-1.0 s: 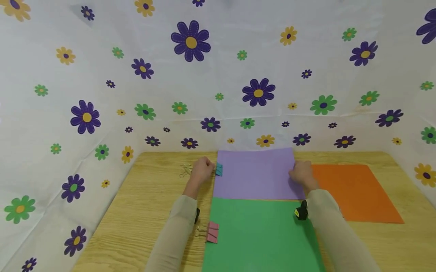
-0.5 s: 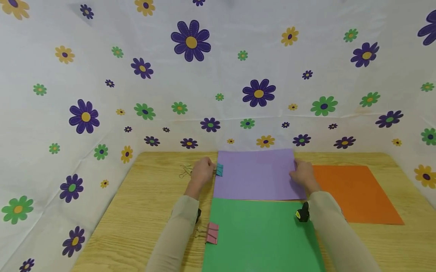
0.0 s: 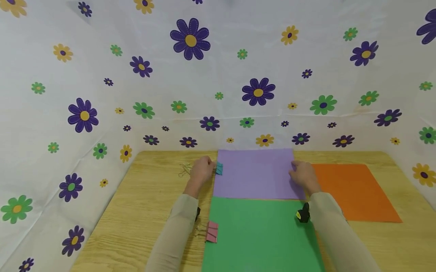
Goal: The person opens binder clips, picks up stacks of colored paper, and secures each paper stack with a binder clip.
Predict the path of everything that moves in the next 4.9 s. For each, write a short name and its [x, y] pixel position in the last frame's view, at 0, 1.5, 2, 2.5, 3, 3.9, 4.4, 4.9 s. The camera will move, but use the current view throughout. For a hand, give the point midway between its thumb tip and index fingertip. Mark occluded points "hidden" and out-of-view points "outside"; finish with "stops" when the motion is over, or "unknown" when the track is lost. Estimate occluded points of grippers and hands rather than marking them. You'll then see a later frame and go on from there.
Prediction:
left hand: [207, 163] [204, 167] [204, 175] [204, 173] [209, 171] [210, 177] [207, 177] unknown
right hand: [280, 165] [283, 170] [287, 174] [288, 175] [277, 175] [276, 177] [282, 173] [294, 172]

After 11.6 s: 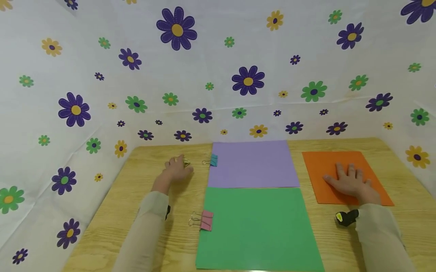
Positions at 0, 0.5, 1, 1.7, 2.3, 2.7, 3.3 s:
yellow binder clip: [186, 163] [187, 163] [187, 162] [188, 162] [191, 160] [190, 154] [187, 160]

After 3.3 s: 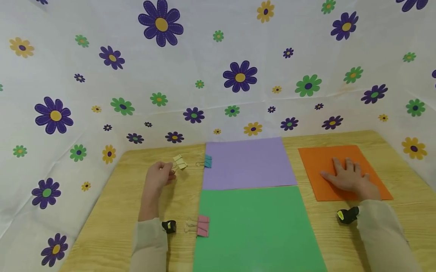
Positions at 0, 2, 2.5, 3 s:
yellow binder clip: [180, 162] [179, 174] stops

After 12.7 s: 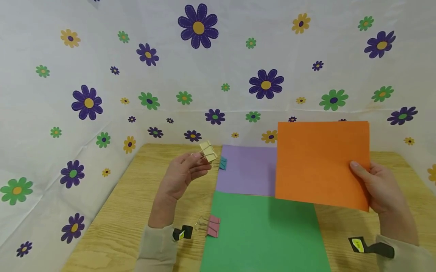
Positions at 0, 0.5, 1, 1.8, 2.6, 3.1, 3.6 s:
orange paper stack: [323, 164] [321, 162] [320, 160] [315, 162] [312, 162] [309, 163] [307, 163]
yellow binder clip: [208, 152] [213, 153] [216, 153] [222, 156] [228, 159] stops
left hand: [197, 154] [200, 155] [203, 155] [209, 158] [214, 161] stops

